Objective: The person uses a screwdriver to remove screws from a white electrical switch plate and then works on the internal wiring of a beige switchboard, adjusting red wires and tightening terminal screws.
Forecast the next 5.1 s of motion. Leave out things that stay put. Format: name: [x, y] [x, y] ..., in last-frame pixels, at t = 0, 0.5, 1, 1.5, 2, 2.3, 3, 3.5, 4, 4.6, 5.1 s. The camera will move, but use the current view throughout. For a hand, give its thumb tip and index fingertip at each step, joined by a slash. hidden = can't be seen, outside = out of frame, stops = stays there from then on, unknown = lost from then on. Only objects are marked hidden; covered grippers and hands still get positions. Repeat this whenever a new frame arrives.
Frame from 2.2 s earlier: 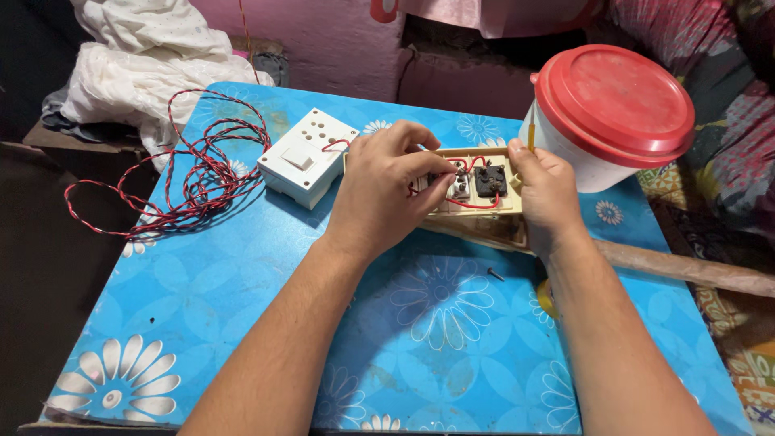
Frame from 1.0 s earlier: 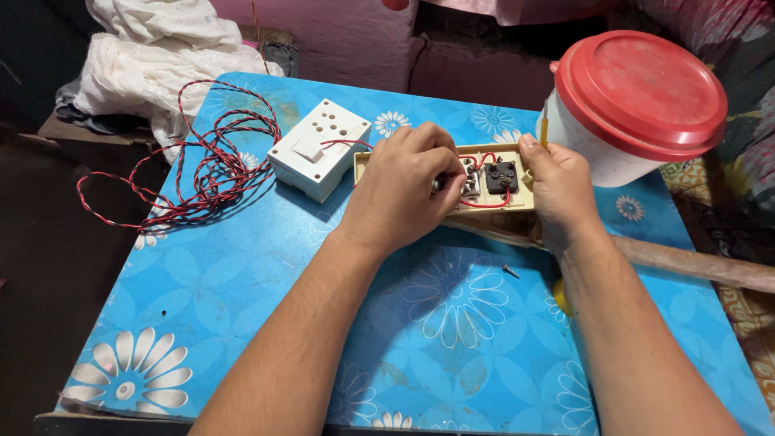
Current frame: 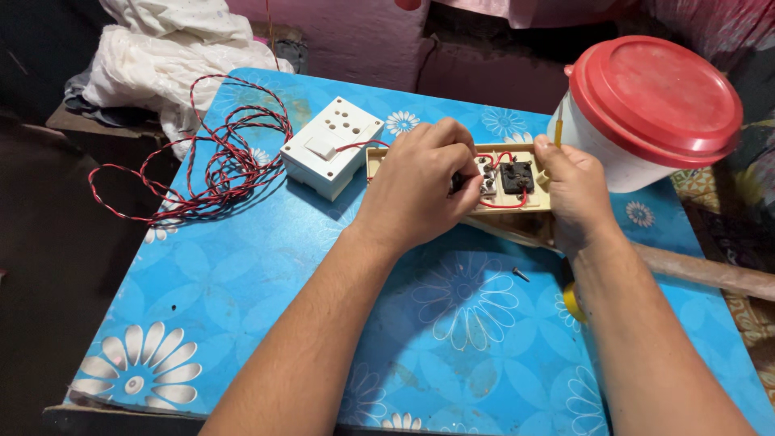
beige switchboard with red wiring: [470, 179] [470, 178] [470, 178] [470, 180] [467, 180] [469, 182] [469, 184] [471, 182] [468, 184] [467, 193] [465, 196]
yellow screwdriver: [558, 132] [558, 131] [559, 130] [557, 130] [555, 132] [556, 129] [556, 129] [560, 129] [551, 131] [555, 154] [523, 176]
left hand: [476, 180]/[462, 181] [480, 177]/[465, 177] [487, 179]/[474, 176] [482, 180]/[474, 179] [476, 185]/[470, 185] [485, 187]/[475, 185] [474, 201]/[481, 190] [472, 192]/[480, 186] [466, 189]/[476, 191] [469, 189]/[471, 184] [473, 192]/[464, 188]
right hand: [543, 139]/[519, 150] [544, 135]/[520, 149] [545, 135]/[519, 149] [544, 135]/[517, 149] [541, 137]/[518, 150] [543, 136]/[521, 150] [544, 135]/[520, 149] [543, 137]/[522, 154] [537, 139]/[517, 153] [535, 155]/[549, 160] [504, 197]/[495, 189]

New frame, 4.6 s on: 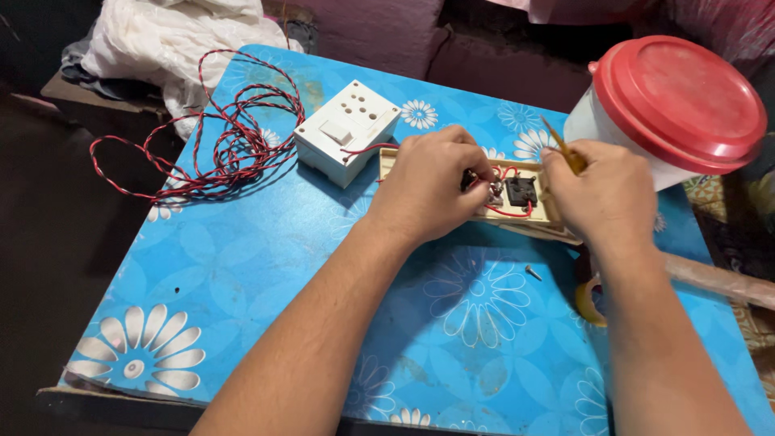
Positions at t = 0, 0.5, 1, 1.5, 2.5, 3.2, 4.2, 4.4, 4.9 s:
yellow screwdriver: [568, 153] [536, 173] [535, 176] stops
left hand: [482, 184]/[483, 179] [485, 187]/[476, 183] [482, 203]/[475, 200] [485, 199]/[483, 194] [485, 193]/[480, 192] [487, 196]/[478, 195] [489, 193]/[480, 193] [489, 191]/[481, 190] [486, 199]/[477, 196]
right hand: [547, 153]/[561, 158] [515, 193]/[506, 185] [512, 198]/[503, 188] [513, 196]/[503, 188] [515, 198]/[502, 189] [509, 193]/[504, 192] [515, 196]/[506, 191] [515, 198]/[507, 191] [510, 198]/[500, 192]

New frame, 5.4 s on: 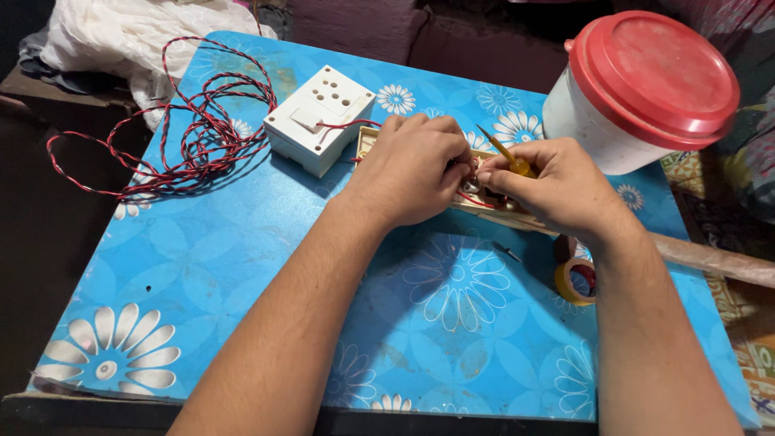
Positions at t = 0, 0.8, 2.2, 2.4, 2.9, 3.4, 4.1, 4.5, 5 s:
left hand: [462, 172]/[459, 171] [461, 180]/[469, 175] [464, 208]/[473, 157] [457, 208]/[475, 161] [464, 205]/[455, 186] [462, 186]/[465, 175] [463, 167]/[460, 159] stops

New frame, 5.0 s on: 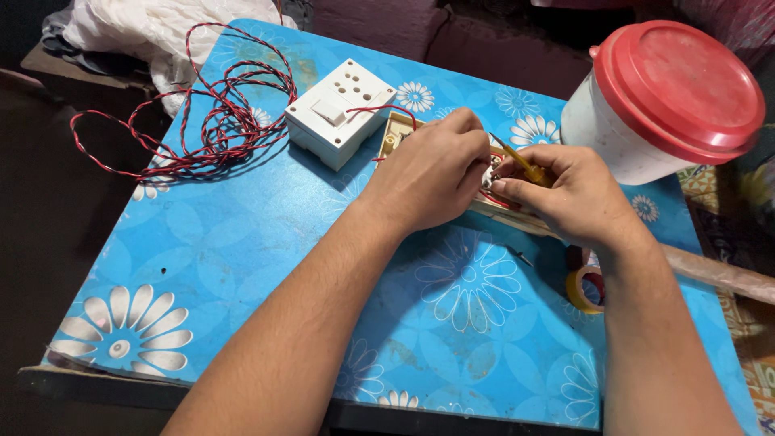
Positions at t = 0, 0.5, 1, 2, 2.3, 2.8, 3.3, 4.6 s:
yellow screwdriver: [524, 165] [542, 127] [536, 152] [542, 155] [547, 156] [554, 156] [532, 156] [530, 158]
right hand: [498, 189]/[498, 177] [548, 132]/[536, 131] [501, 166]/[503, 156] [513, 172]/[525, 172] [510, 175]/[513, 168] [517, 177]/[517, 154] [511, 169]/[526, 171] [515, 173]/[526, 175]

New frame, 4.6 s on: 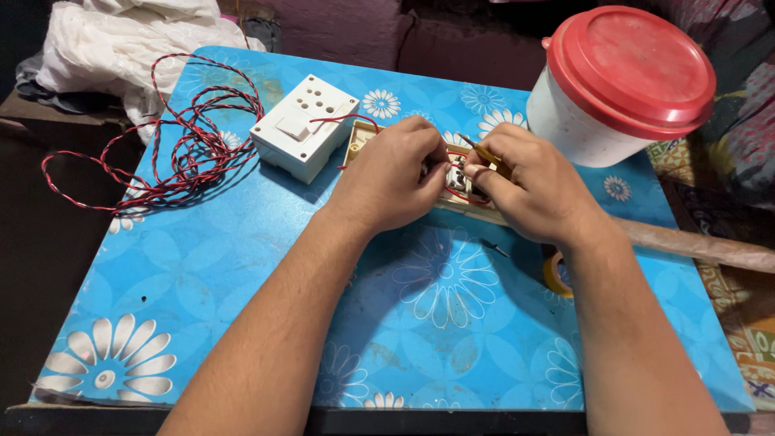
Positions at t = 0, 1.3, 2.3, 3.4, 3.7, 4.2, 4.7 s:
yellow screwdriver: [487, 155] [510, 150] [499, 157] [504, 155] [506, 150] [488, 155] [481, 153]
right hand: [473, 170]/[486, 171] [476, 173]/[477, 153] [486, 152]/[484, 161] [471, 169]/[480, 161] [468, 179]/[470, 150] [469, 160]/[482, 167] [474, 160]/[486, 169]

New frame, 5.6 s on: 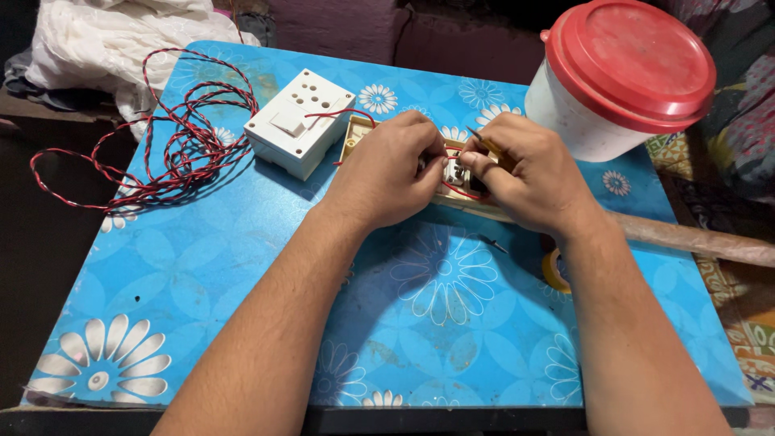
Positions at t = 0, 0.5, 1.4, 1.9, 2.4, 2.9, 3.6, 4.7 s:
yellow screwdriver: [492, 147] [514, 143] [503, 144] stops
left hand: [441, 160]/[435, 157] [443, 161]/[436, 156] [447, 163]/[442, 157] [433, 171]/[428, 167] [435, 172]/[435, 166] [440, 170]/[437, 164] [440, 170]/[441, 164] [434, 172]/[449, 167]
right hand: [469, 159]/[475, 153] [484, 148]/[479, 142] [475, 168]/[475, 156] stops

